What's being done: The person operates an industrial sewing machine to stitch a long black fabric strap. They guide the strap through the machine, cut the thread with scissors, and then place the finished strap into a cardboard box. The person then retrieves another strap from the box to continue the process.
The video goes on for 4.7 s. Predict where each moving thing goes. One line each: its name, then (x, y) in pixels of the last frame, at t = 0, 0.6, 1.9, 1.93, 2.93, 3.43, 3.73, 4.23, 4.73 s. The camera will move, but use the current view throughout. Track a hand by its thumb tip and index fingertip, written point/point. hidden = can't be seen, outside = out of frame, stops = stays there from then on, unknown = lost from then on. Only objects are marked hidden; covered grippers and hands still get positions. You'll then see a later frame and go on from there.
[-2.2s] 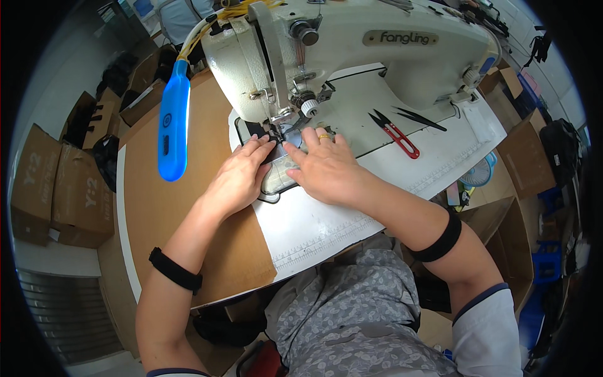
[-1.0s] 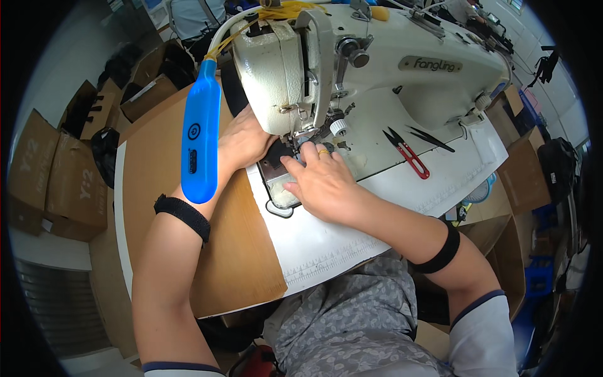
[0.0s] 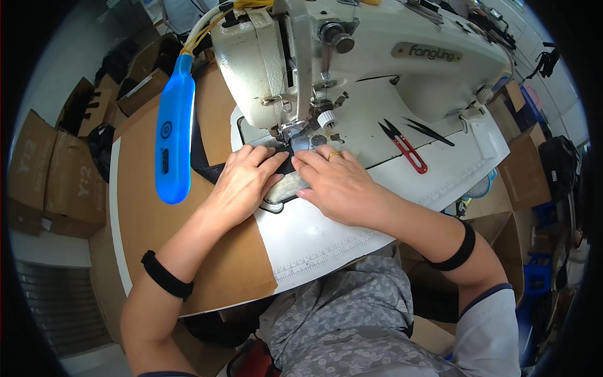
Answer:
long black fabric strap: (215, 172) (212, 170) (208, 158) (208, 158) (208, 152) (240, 147) (256, 197) (299, 298) (288, 294)
left hand: (275, 178)/(284, 155) (276, 177)/(284, 154) (269, 160)/(272, 144) (269, 160)/(272, 144) (267, 153)/(270, 141) (228, 148)/(217, 129) (258, 232)/(244, 200) (291, 204)/(294, 189) (287, 209)/(283, 172)
right hand: (302, 193)/(301, 162) (301, 194)/(299, 161) (302, 185)/(299, 157) (302, 185)/(299, 156) (296, 182)/(298, 153) (301, 181)/(299, 153) (312, 183)/(310, 161) (295, 226)/(304, 189) (292, 234)/(299, 194)

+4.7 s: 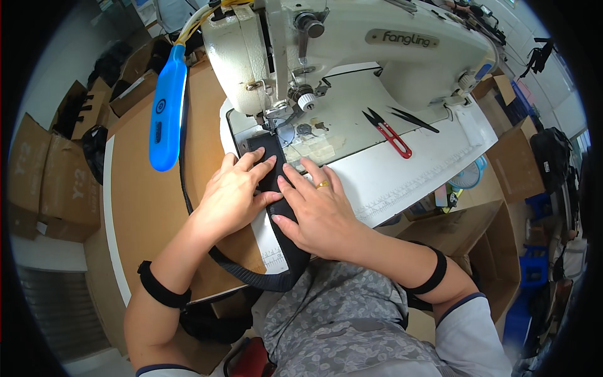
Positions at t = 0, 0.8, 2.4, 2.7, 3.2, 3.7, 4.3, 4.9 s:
long black fabric strap: (278, 280) (278, 275) (275, 255) (274, 249) (283, 287) stops
red thread snips: (389, 134) (389, 134) (389, 134) (389, 134) (389, 134) (366, 127) (273, 181) (279, 170)
left hand: (275, 195)/(271, 160) (282, 194)/(269, 152) (253, 125)/(241, 121) (242, 120)/(229, 125) (224, 174)/(222, 181) (231, 172)/(229, 178) (228, 169)/(226, 176) (225, 167)/(224, 175)
right hand: (281, 219)/(287, 180) (284, 211)/(291, 173) (287, 195)/(291, 162) (279, 190)/(279, 159) (302, 203)/(301, 178) (363, 124)/(367, 128) (264, 187)/(279, 178) (276, 181)/(287, 166)

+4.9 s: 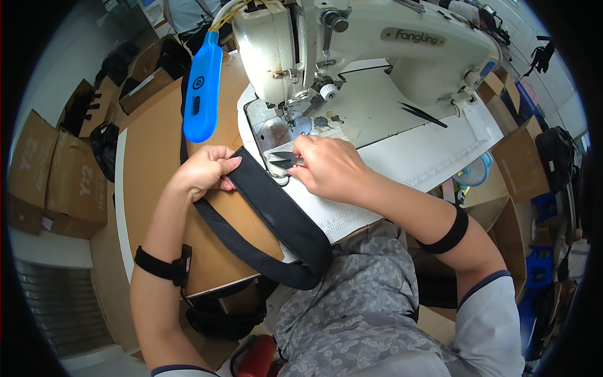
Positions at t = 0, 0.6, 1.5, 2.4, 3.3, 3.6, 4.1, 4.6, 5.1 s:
long black fabric strap: (300, 275) (256, 319) (335, 268) (285, 198) (339, 264) (369, 270) (504, 277) (469, 286) hidden
red thread snips: (296, 160) (365, 124) (390, 131) stops
left hand: (241, 158)/(239, 166) (318, 213)/(313, 208) (331, 267)/(330, 280) (353, 292)/(354, 276) (275, 250)/(311, 213) (271, 236)/(267, 198) (437, 294)/(448, 261) (285, 269)/(286, 259) (244, 281)/(248, 283)
right hand: (293, 171)/(303, 157) (362, 135)/(367, 118) (408, 333)/(390, 333) (304, 207)/(314, 201) (404, 304)/(398, 291) (436, 307)/(440, 293) (494, 298)/(507, 270) (509, 233)/(505, 235) (473, 218)/(468, 203)

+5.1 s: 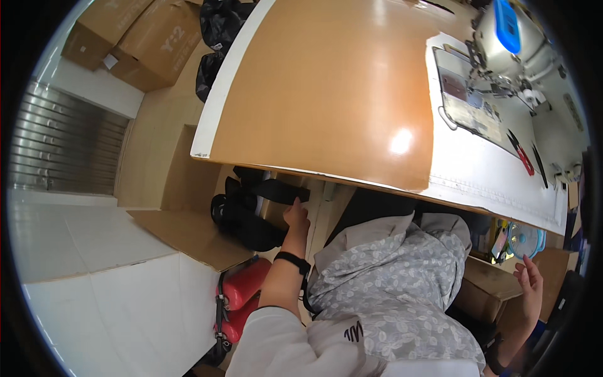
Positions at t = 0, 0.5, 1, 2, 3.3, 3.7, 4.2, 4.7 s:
long black fabric strap: (281, 191) (280, 191) (294, 205) (375, 235) (355, 257) (357, 262) (317, 270) (317, 270)
long black fabric strap: hidden hidden hidden hidden hidden hidden (263, 227) (284, 235)
left hand: (297, 197)/(297, 202) (295, 193)/(290, 198) (284, 208)/(290, 192) (328, 289)/(334, 268) (271, 312)/(274, 298) (289, 273)/(280, 255) (279, 231)/(277, 238) (295, 248)/(295, 247)
right hand: (524, 272)/(524, 259) (431, 265)/(425, 232) (321, 245)/(318, 202) (430, 182)/(431, 164) (439, 196)/(438, 180) (426, 214)/(411, 198) (356, 267)/(347, 255) (262, 228)/(272, 223)

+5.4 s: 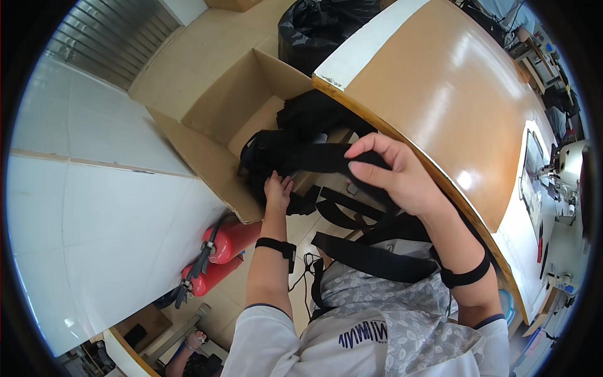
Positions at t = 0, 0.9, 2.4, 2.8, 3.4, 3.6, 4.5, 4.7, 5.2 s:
long black fabric strap: (325, 158) (384, 238) (449, 271) (462, 275) (417, 255) (369, 221) stops
bundle of black straps: (269, 162) (281, 157) (277, 147) (279, 148) (269, 159) (277, 157) (290, 168) (292, 170) (299, 162)
left hand: (274, 169)/(273, 173) (256, 167)/(263, 158) (258, 163)/(265, 168) (258, 152)/(267, 149) (258, 169)/(263, 167) (268, 167)/(275, 164) (323, 190)/(314, 179) (331, 189)/(319, 180) (266, 194)/(279, 183)
right hand: (353, 170)/(348, 160) (410, 277)/(406, 272) unknown

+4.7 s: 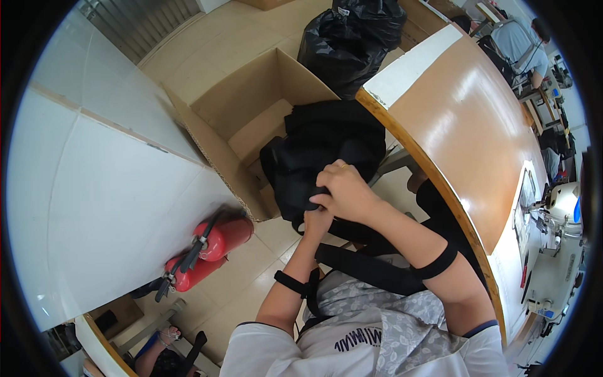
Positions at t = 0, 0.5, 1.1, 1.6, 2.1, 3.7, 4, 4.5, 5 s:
bundle of black straps: (300, 174) (307, 169) (306, 181) (309, 192) (403, 335) (320, 74) (359, 252) (318, 110) (260, 19)
left hand: (339, 199)/(326, 189) (273, 194)/(287, 185) (290, 191)/(276, 170) (159, 209)/(169, 115) (479, 274)/(454, 135) unknown
right hand: (319, 201)/(324, 187) (330, 179)/(338, 169) (345, 203)/(350, 186) (380, 219)/(375, 196) (434, 280)/(458, 272) (388, 314)/(407, 268) unknown

